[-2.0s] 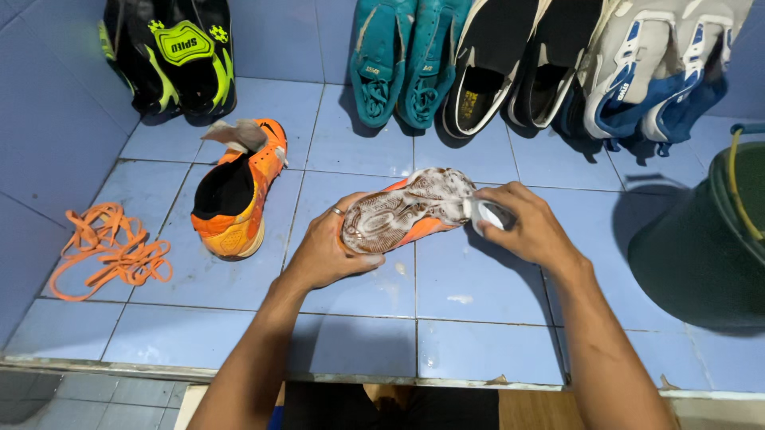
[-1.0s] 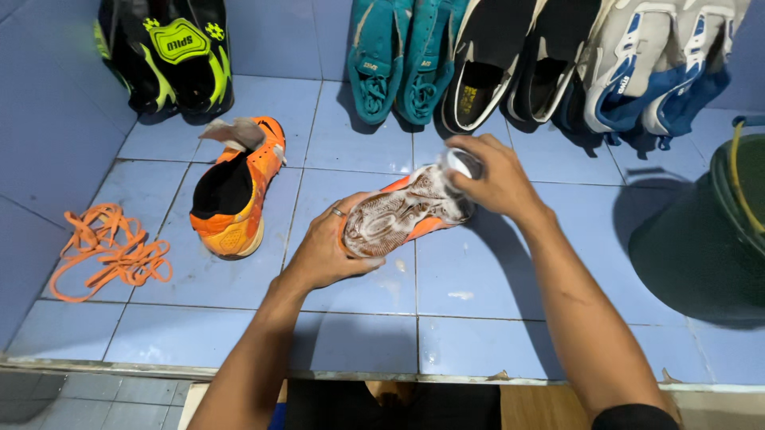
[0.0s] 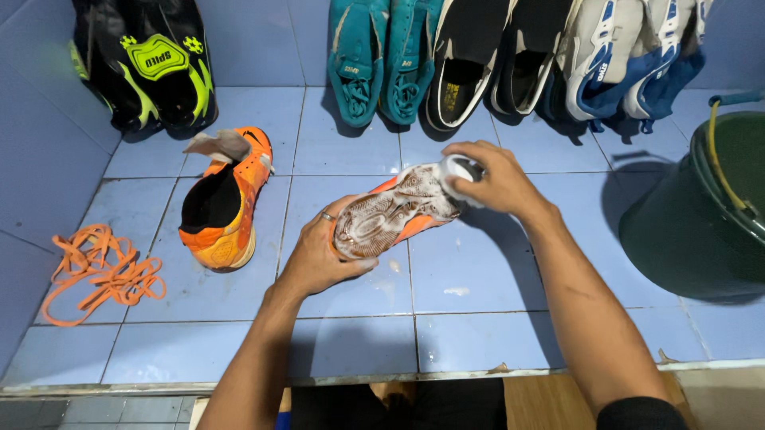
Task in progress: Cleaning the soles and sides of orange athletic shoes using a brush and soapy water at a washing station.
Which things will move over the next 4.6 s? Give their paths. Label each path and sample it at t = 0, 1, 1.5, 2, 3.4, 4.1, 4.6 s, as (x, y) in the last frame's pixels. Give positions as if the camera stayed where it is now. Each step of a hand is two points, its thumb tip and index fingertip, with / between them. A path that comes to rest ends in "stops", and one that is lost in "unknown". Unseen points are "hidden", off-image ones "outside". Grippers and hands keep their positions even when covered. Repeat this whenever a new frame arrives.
white and black scrub brush: (461, 174) (449, 175) (471, 184) (464, 172) (471, 166) (469, 175) (479, 205)
right hand: (450, 183)/(444, 151) (439, 189)/(434, 153) (461, 196)/(452, 164) (451, 181)/(448, 149) (459, 174)/(456, 144) (459, 186)/(457, 154) (466, 215)/(461, 181)

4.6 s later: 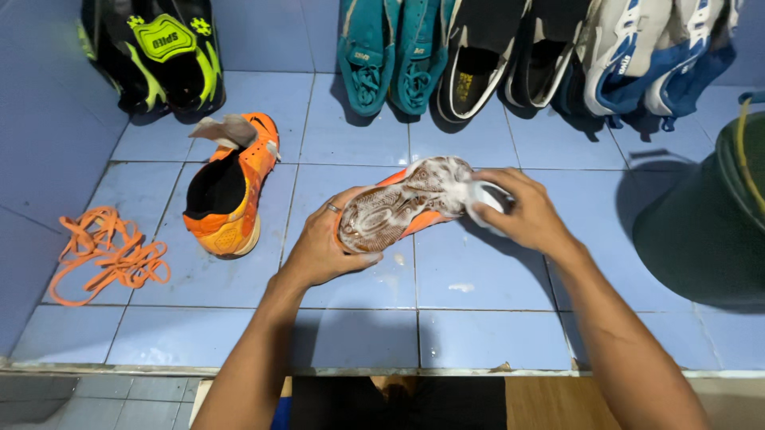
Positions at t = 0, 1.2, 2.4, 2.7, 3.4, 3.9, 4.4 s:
white and black scrub brush: (488, 201) (477, 195) (492, 169) (491, 182) (473, 184) (489, 175) (463, 197)
right hand: (474, 210)/(470, 175) (463, 206)/(458, 168) (476, 173)/(475, 145) (477, 187)/(473, 158) (461, 193)/(457, 158) (475, 184)/(475, 152) (449, 208)/(447, 171)

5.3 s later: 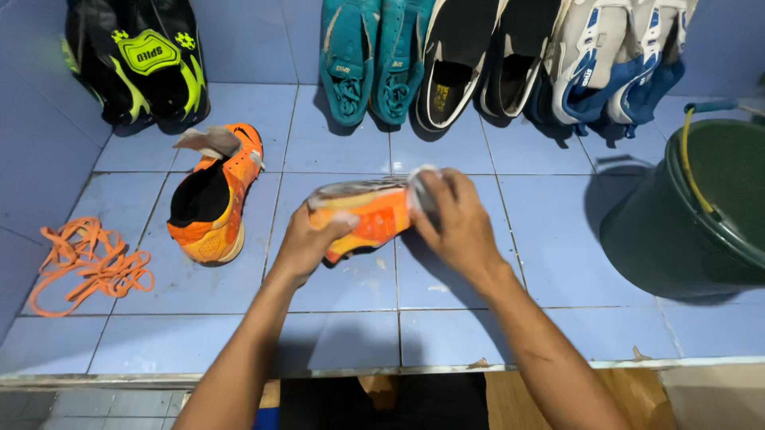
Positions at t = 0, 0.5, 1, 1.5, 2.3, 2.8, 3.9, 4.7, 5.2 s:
orange athletic shoe: (378, 213) (392, 203) (390, 222) stops
white and black scrub brush: (424, 195) (439, 194) (413, 219) (427, 213) (405, 222) (460, 210) (463, 213) (454, 214) (409, 216)
left hand: (358, 218)/(344, 198) (365, 184)/(361, 189) (363, 210)/(350, 211) (370, 213)/(353, 210) (362, 210)/(348, 208) (357, 210)/(346, 211) (350, 204)/(346, 212) (357, 208)/(346, 212) (366, 217)/(347, 212)
right hand: (416, 212)/(424, 174) (430, 207)/(437, 164) (403, 236)/(407, 192) (421, 225)/(427, 187) (388, 235)/(396, 191) (448, 217)/(462, 179) (446, 220)/(471, 185) (441, 224)/(458, 187) (395, 231)/(412, 189)

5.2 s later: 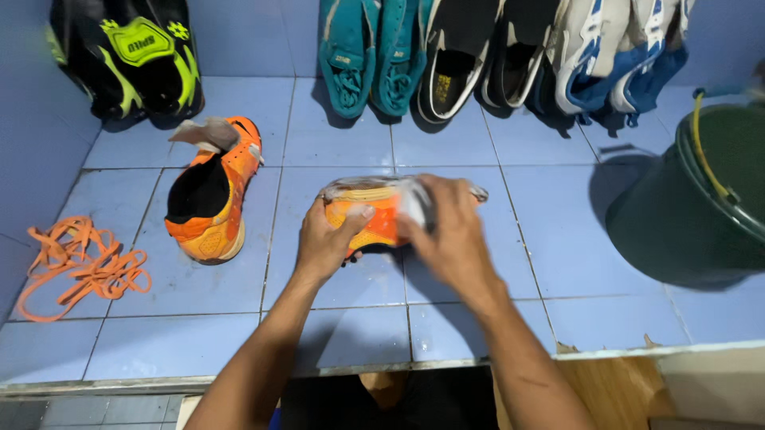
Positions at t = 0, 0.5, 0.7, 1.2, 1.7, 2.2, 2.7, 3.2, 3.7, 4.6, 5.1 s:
white and black scrub brush: (416, 207) (418, 210) (412, 207) (422, 202) (411, 207) (421, 208) (425, 201) (404, 215) (432, 197) (402, 214) (422, 201)
right hand: (402, 223)/(419, 179) (404, 227)/(419, 184) (396, 221)/(414, 176) (409, 216)/(427, 175) (397, 221)/(416, 178) (402, 223)/(420, 180) (411, 219)/(429, 175) (387, 234)/(403, 187) (419, 210)/(439, 166) (384, 233)/(399, 185) (408, 218)/(424, 172)

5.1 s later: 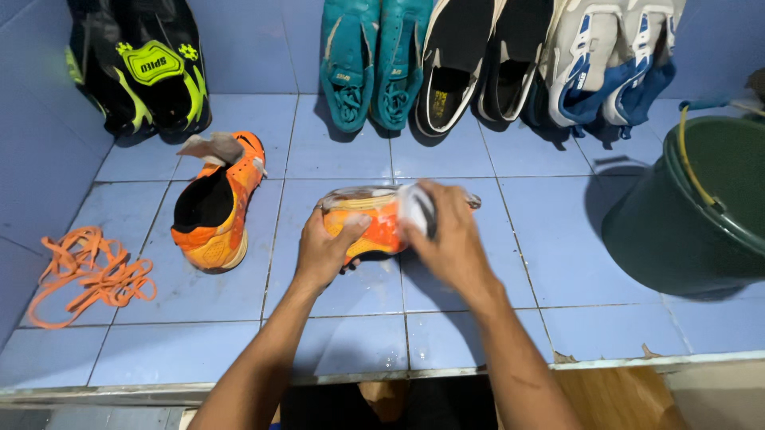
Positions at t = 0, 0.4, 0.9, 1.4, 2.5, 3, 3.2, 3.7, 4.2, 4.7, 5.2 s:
white and black scrub brush: (417, 213) (429, 209) (416, 212) (397, 231) (398, 227) (425, 206) (414, 216) (428, 213) (437, 201) (408, 219) (424, 205)
right hand: (404, 229)/(419, 185) (418, 225)/(436, 182) (407, 230)/(418, 188) (378, 250)/(390, 203) (378, 246)/(393, 197) (414, 225)/(428, 181) (399, 233)/(414, 187) (415, 231)/(424, 184) (425, 216)/(442, 174) (392, 234)/(406, 188) (411, 226)/(418, 182)

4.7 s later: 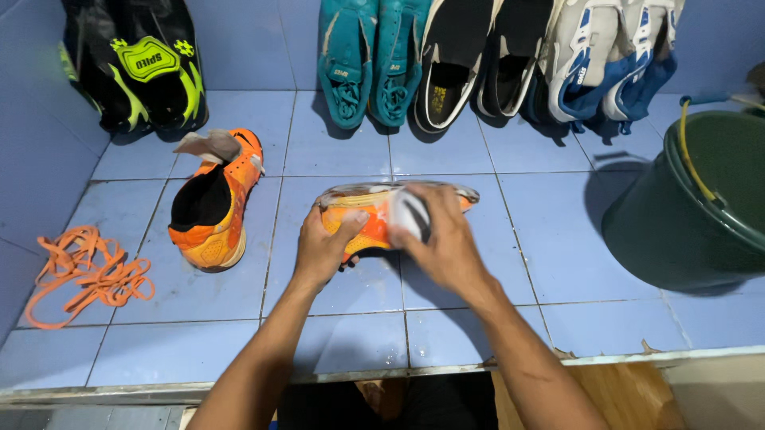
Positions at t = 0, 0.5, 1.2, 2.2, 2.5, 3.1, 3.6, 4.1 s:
white and black scrub brush: (409, 216) (425, 202) (402, 221) (447, 201) (476, 196) (474, 224) (423, 222) (436, 205)
right hand: (393, 232)/(407, 185) (412, 223)/(419, 179) (384, 237)/(391, 190) (437, 217)/(451, 182) (466, 206)/(484, 169) (468, 251)/(466, 206) (408, 247)/(415, 185) (424, 220)/(430, 173)

